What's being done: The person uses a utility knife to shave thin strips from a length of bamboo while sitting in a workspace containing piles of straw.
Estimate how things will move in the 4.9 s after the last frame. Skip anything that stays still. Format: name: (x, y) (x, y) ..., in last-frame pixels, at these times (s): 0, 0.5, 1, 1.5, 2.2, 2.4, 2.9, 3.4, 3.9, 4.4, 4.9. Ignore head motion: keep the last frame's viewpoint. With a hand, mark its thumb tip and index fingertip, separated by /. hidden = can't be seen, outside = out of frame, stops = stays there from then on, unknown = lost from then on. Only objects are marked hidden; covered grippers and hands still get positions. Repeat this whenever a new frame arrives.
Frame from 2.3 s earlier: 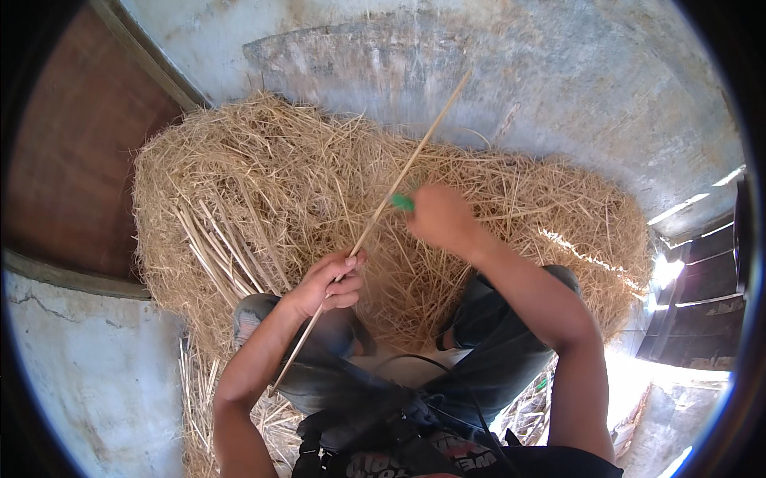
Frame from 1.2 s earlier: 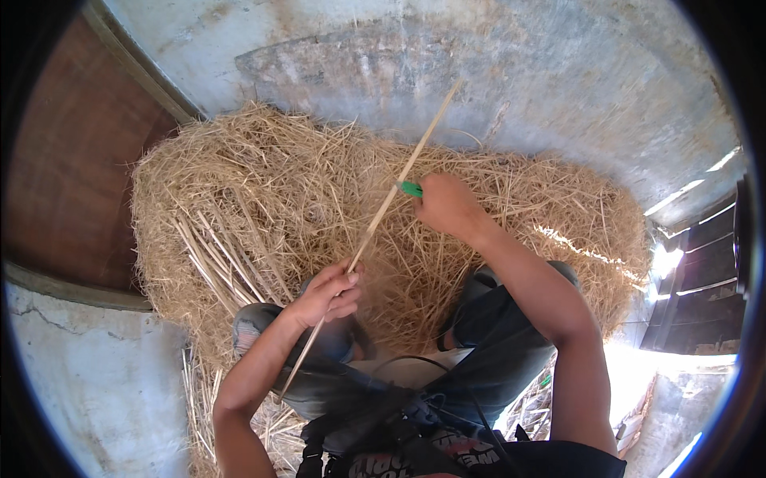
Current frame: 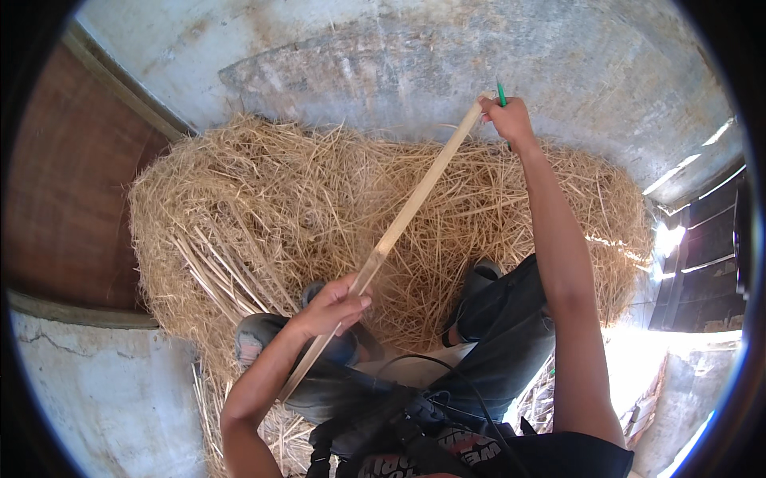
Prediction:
long flat bamboo strip: (384, 247) (370, 248) (365, 238) (351, 247) (362, 247) (326, 220) (91, 237) (316, 207) (350, 216) (358, 216) (342, 234)
green utility knife: (503, 100) (456, 128) (420, 154) (385, 218) (454, 131) (442, 133) (395, 181) (402, 187) (414, 167) (404, 162) (360, 226)
left hand: (368, 300)/(369, 296) (361, 281)/(371, 288) (361, 274)/(369, 280) (355, 261)/(362, 261) (361, 285)/(364, 281) (330, 257)/(336, 249) (52, 215)/(60, 197) (287, 226)/(312, 212) (320, 298)/(319, 278) (351, 274)/(364, 258) (350, 266)/(358, 253)
right hand: (480, 100)/(485, 116) (425, 141)/(434, 143) (394, 176)/(400, 173) (404, 228)/(406, 223) (460, 142)/(463, 143) (443, 147)/(447, 149) (380, 201)/(401, 203) (364, 176)/(368, 197) (377, 163)/(389, 185) (381, 172)/(398, 187) (375, 234)/(382, 231)

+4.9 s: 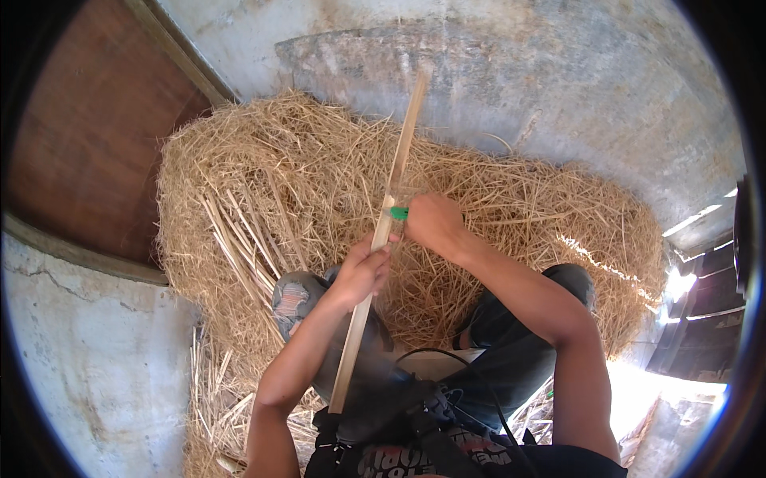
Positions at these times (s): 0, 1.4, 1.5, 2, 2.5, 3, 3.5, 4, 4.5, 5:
long flat bamboo strip: (385, 217) (377, 218) (379, 221) (383, 231) (396, 249) (401, 257) (410, 246) (394, 238) (391, 241) (387, 240)
green utility knife: (401, 214) (414, 198) (411, 202) (406, 212) (458, 160) (545, 134) (464, 166) (431, 206) (402, 247) (402, 230)
left hand: (388, 250)/(397, 239) (371, 251)/(384, 243) (373, 252)/(386, 244) (380, 260)/(390, 252) (386, 281)/(397, 274) (373, 305)/(389, 300) (395, 286)/(411, 281) (395, 255)/(409, 254) (390, 260)/(399, 273) (388, 252)/(397, 265)
right hand: (415, 225)/(422, 223) (412, 206)/(424, 209) (412, 210)/(425, 215) (423, 226)/(431, 227) (462, 171)/(467, 179) (539, 143)/(549, 148) (433, 170)/(443, 176) (417, 226)/(429, 227) (413, 256)/(425, 250) (422, 230)/(427, 229)

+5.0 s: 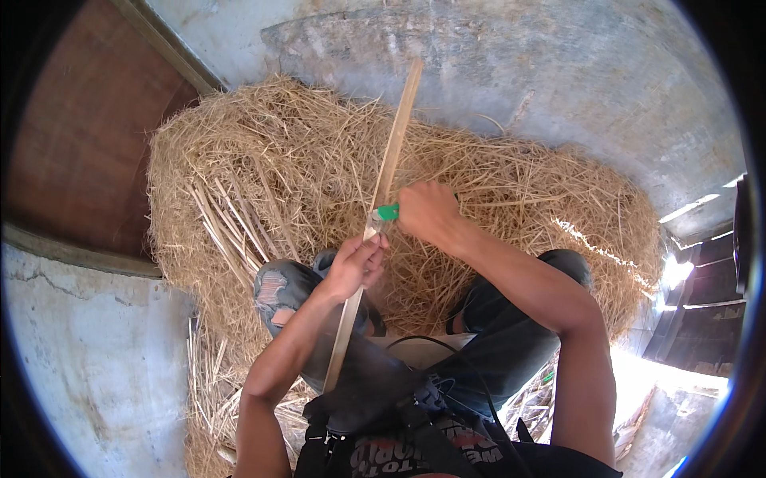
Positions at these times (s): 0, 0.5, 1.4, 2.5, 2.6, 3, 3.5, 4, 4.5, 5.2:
long flat bamboo strip: (373, 223) (376, 224) (378, 242) (371, 235) (372, 234) (382, 241) (366, 233) (374, 244) (402, 258) (366, 242)
green utility knife: (389, 213) (394, 195) (552, 103) (390, 223) (393, 209) (486, 129) (381, 238) (408, 178) (517, 117) (383, 241)
left hand: (374, 236)/(384, 248) (377, 233)/(387, 243) (364, 273)/(375, 289) (369, 249)/(374, 270) (372, 255)/(376, 277) (376, 262)/(386, 278) (369, 249)/(376, 253) (373, 263)/(375, 254) (394, 282)/(402, 273) (367, 259)/(376, 253)
right hand: (410, 212)/(415, 211) (415, 199)/(420, 199) (546, 117)/(552, 121) (410, 226)/(416, 222) (413, 208)/(419, 207) (486, 145)/(496, 152) (400, 248)/(407, 243) (418, 192)/(426, 192) (510, 130)/(518, 135) (401, 250)/(406, 243)

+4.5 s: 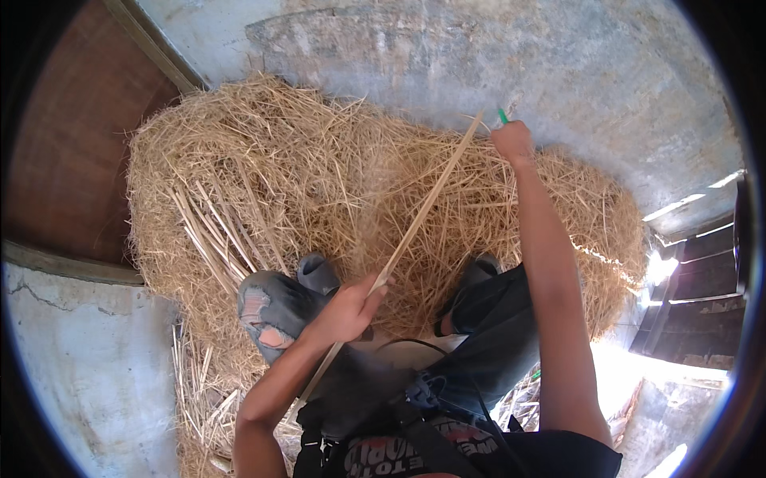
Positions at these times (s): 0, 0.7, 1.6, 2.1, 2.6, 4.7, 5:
long flat bamboo strip: (390, 264) (353, 248) (385, 262) (351, 256) (345, 253) (358, 263) (368, 263)
green utility knife: (504, 118) (369, 246) (489, 112) (418, 167) (361, 254) (413, 171) (443, 141)
left hand: (383, 289)/(391, 279) (355, 266)/(363, 259) (377, 287)/(386, 271) (352, 274)/(360, 260) (347, 271)/(345, 258) (358, 280)/(361, 262) (364, 283)/(370, 262)
right hand: (496, 131)/(503, 137) (389, 255)/(393, 248) (484, 128)/(490, 135) (423, 182)/(431, 186) (380, 264)/(386, 255) (418, 186)/(427, 187) (444, 157)/(452, 161)

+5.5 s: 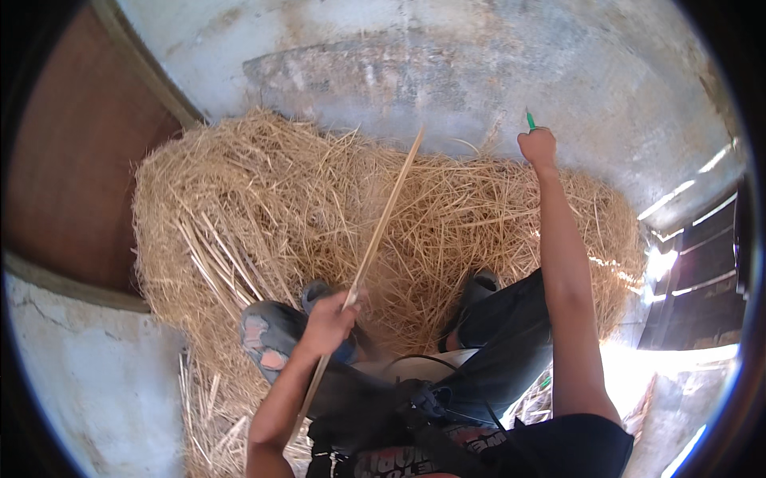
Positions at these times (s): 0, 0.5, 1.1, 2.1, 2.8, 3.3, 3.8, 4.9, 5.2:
long flat bamboo strip: (359, 278) (357, 264) (362, 263) (379, 283) (362, 262) (358, 265) (361, 273) (349, 259) (350, 260)
green utility knife: (531, 123) (390, 247) (377, 248) (478, 130) (416, 208) (368, 271) (385, 206) (378, 286) (384, 290)
left hand: (356, 307)/(365, 292) (358, 292)/(370, 275) (364, 289)/(378, 284) (371, 320)/(385, 316) (359, 304)/(375, 299) (360, 295)/(371, 294) (365, 305)/(373, 303) (336, 277)/(363, 281) (336, 275)/(363, 284)
right hand: (522, 135)/(530, 138) (407, 258)/(412, 252) (396, 251)/(400, 247) (476, 147)/(481, 149) (417, 223)/(426, 222) (381, 278)/(391, 274) (399, 217)/(402, 224) (389, 284)/(341, 245) (389, 289)/(341, 268)

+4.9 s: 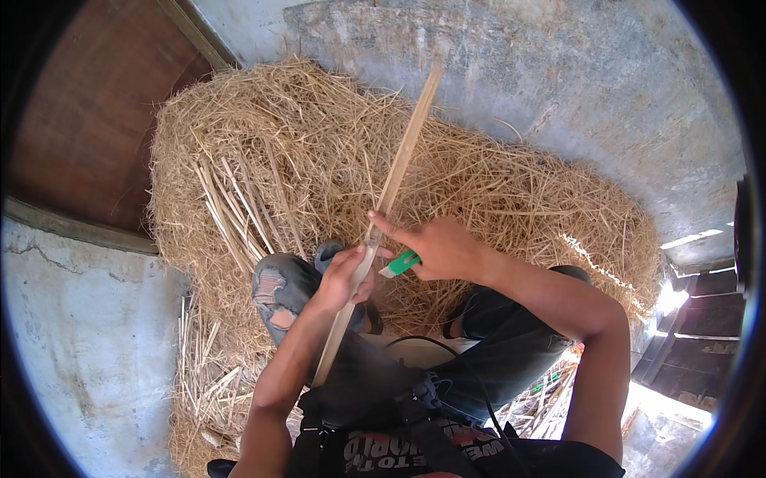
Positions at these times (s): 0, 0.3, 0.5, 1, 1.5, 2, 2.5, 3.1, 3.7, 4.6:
green utility knife: (403, 263) (409, 268) (409, 261) (412, 226) (412, 192) (449, 161) (417, 183) (388, 233) (382, 231) (398, 234)
left hand: (360, 244)/(388, 253) (361, 243)/(388, 256) (361, 241)/(385, 250) (370, 241)/(385, 241) (376, 252)/(375, 241) (372, 246)/(387, 240) (368, 242)/(386, 240) (366, 237)/(374, 256) (364, 235)/(374, 254) (368, 237)/(374, 260)
right hand: (415, 261)/(372, 212) (414, 267)/(368, 237) (419, 260)/(371, 230) (415, 237)/(413, 224) (420, 204)/(430, 205) (438, 168)/(445, 170) (415, 193)/(426, 199) (382, 240)/(406, 243) (385, 233)/(401, 236) (410, 246)/(419, 242)

